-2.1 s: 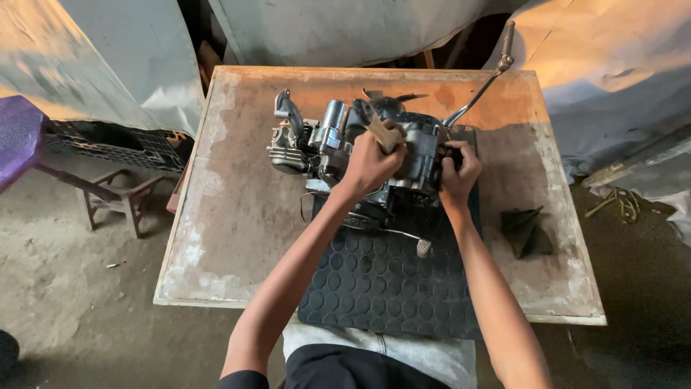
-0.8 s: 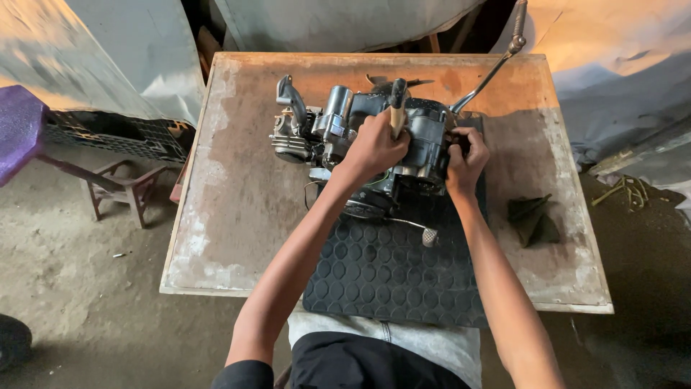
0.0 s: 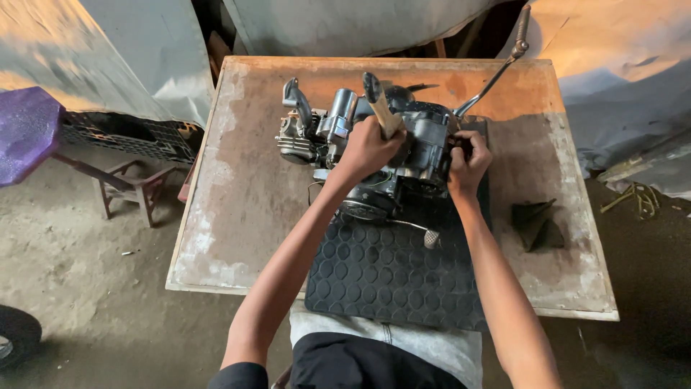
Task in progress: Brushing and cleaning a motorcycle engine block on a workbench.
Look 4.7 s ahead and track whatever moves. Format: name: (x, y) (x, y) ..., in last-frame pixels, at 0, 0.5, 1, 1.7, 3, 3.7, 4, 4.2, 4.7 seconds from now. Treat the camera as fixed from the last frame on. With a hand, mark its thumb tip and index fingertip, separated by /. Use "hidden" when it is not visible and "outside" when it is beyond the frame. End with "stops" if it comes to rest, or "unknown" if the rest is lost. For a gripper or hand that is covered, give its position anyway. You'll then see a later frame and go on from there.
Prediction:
wooden-handled paintbrush: (387, 117) (384, 114) (375, 118) (373, 121) (375, 133) (380, 128) (395, 114) (409, 110) (414, 113)
left hand: (405, 135)/(393, 136) (406, 126)/(396, 131) (401, 132)/(391, 139) (402, 128)/(391, 146) (400, 140)/(390, 148) (402, 146)/(394, 142) (407, 142)/(392, 123) (401, 148)/(396, 119) (405, 144)/(401, 120)
right hand: (453, 150)/(452, 136) (458, 147)/(457, 134) (456, 149)/(456, 133) (455, 138)/(464, 123) (455, 140)/(461, 128) (455, 141)/(461, 130) (455, 140)/(460, 129) (455, 140)/(460, 129) (448, 150)/(458, 139)

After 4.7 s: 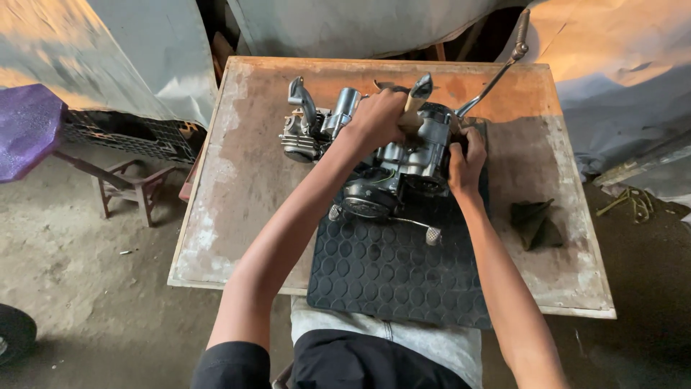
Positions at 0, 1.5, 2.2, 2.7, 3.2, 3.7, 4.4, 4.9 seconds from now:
wooden-handled paintbrush: (411, 110) (371, 140) (361, 90) (378, 83) (390, 90) (392, 93) (396, 95) (389, 100)
left hand: (403, 141)/(399, 117) (396, 152)/(382, 153) (386, 105)/(373, 112) (392, 84)/(391, 76) (403, 105)/(389, 94) (400, 106)/(388, 89) (394, 107)/(390, 101) (397, 112)/(391, 95)
right hand: (444, 147)/(455, 136) (455, 136)/(460, 133) (455, 136)/(455, 137) (450, 135)/(453, 139) stops

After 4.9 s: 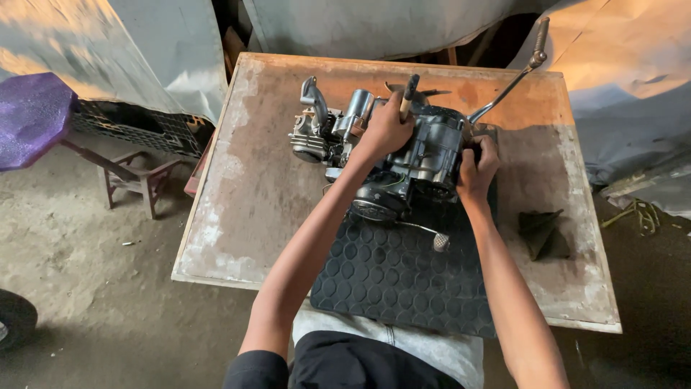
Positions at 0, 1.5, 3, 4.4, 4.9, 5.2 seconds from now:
wooden-handled paintbrush: (405, 107) (410, 115) (408, 138) (408, 157) (390, 158) (373, 117)
left hand: (412, 119)/(406, 102) (413, 128)/(399, 120) (413, 148)/(394, 132) (415, 153)/(411, 124) (407, 171)/(400, 171) (387, 126)/(390, 129)

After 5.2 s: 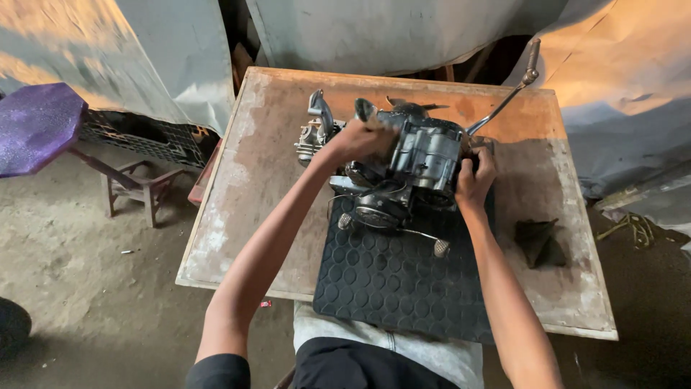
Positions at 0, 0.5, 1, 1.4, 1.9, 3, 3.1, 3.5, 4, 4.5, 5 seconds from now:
wooden-handled paintbrush: (377, 124) (412, 113) (406, 131) (393, 144) (406, 107) (399, 103) (405, 107) (421, 138) (402, 142) (398, 149) (349, 154)
left hand: (391, 133)/(393, 136) (430, 112)/(416, 121) (423, 134)/(412, 137) (412, 149)/(402, 147) (421, 110)/(409, 119) (416, 104)/(408, 104) (421, 111)/(413, 111) (427, 146)/(409, 140) (416, 159)/(402, 152) (405, 167)/(400, 153) (364, 172)/(359, 166)

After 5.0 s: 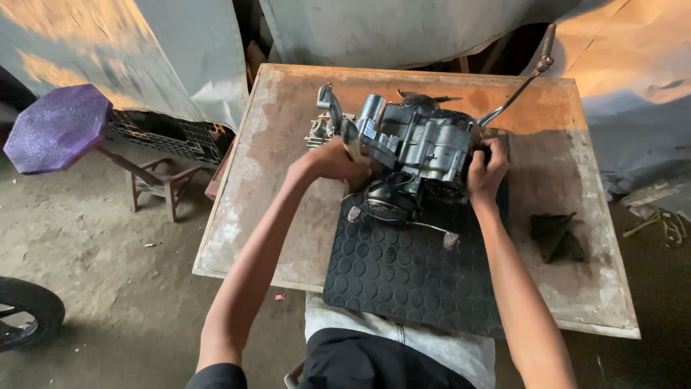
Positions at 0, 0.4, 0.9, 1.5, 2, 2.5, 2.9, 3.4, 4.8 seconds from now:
wooden-handled paintbrush: (355, 150) (393, 147) (358, 121) (382, 113) (356, 93) (406, 83) (421, 109) (406, 126) (398, 124)
left hand: (370, 168)/(365, 163) (404, 147)/(397, 155) (367, 131)/(360, 123) (389, 138)/(373, 133) (377, 98)/(363, 100) (423, 89)/(412, 92) (434, 121)/(430, 100) (417, 146)/(410, 139) (433, 142)/(425, 147)

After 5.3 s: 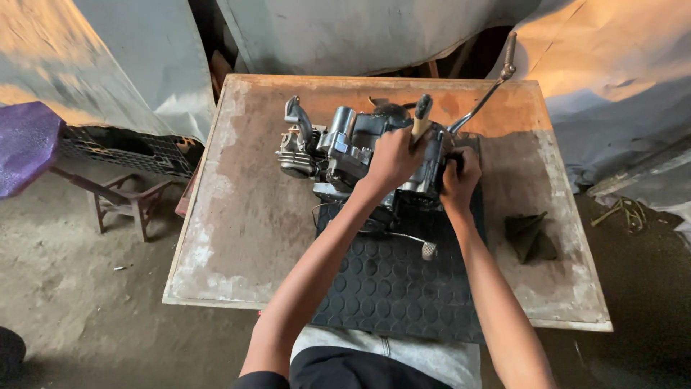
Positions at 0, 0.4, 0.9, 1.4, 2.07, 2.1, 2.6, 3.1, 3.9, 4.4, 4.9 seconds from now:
wooden-handled paintbrush: (419, 128) (436, 162) (483, 194) (489, 206) (450, 130) (442, 129) (439, 127) (451, 131) (439, 121) (483, 146) (498, 177)
left hand: (431, 137)/(416, 148) (425, 176)/(419, 151) (442, 204)/(449, 161) (359, 133)/(333, 111) (351, 142)/(333, 115) (351, 142)/(332, 115) (348, 144)/(330, 116) stops
right hand: (452, 153)/(449, 160) (451, 165)/(450, 157) (463, 178)/(458, 162) (480, 191)/(480, 196) (432, 127)/(435, 115) (421, 124)/(424, 114) (432, 119)/(427, 112) (434, 126)/(433, 118) (429, 123)/(427, 119) (470, 136)/(466, 132) (483, 161)/(498, 157)

